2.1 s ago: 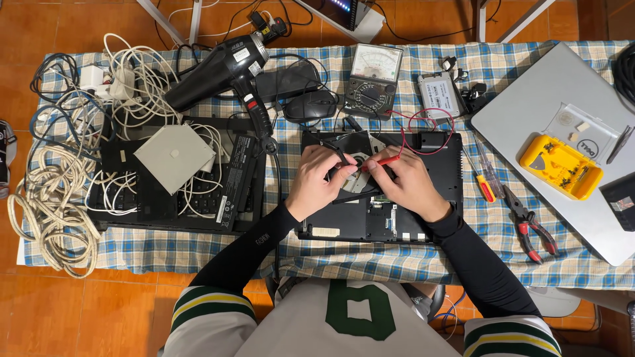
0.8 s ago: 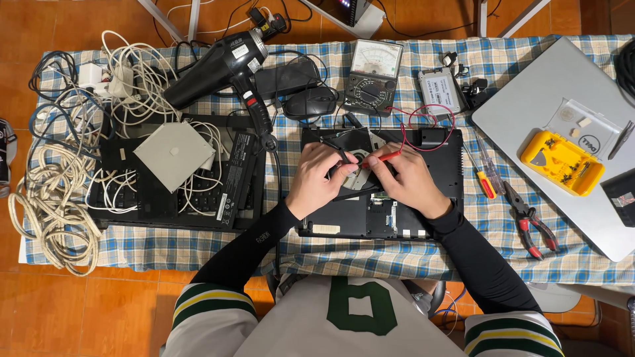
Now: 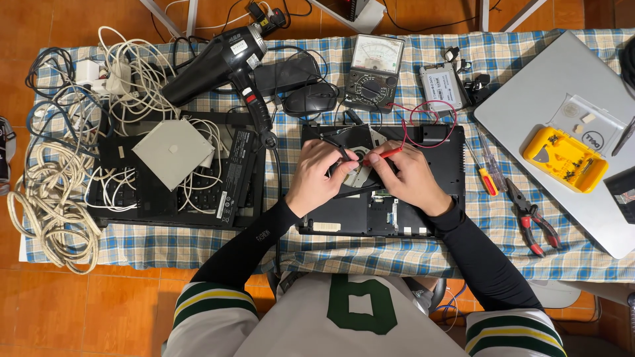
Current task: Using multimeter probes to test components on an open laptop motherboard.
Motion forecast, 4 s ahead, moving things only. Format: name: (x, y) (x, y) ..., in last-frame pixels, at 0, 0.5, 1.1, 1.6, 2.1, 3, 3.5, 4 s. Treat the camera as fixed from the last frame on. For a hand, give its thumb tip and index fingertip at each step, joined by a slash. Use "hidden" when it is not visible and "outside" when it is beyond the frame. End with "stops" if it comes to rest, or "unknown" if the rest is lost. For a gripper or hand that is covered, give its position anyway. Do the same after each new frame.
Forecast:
left hand: (356, 164)/(353, 160) (355, 167)/(352, 163) (348, 165)/(345, 161) (350, 168)/(346, 165) (349, 169)/(346, 167) (344, 166)/(342, 166) (345, 168)/(345, 168) (351, 173)/(347, 170)
right hand: (372, 159)/(372, 159) (373, 161)/(372, 162) (373, 156)/(369, 160) (369, 161)/(367, 163) (368, 163)/(367, 165) (364, 166)/(364, 170) (376, 162)/(374, 165) (369, 168)/(368, 170)

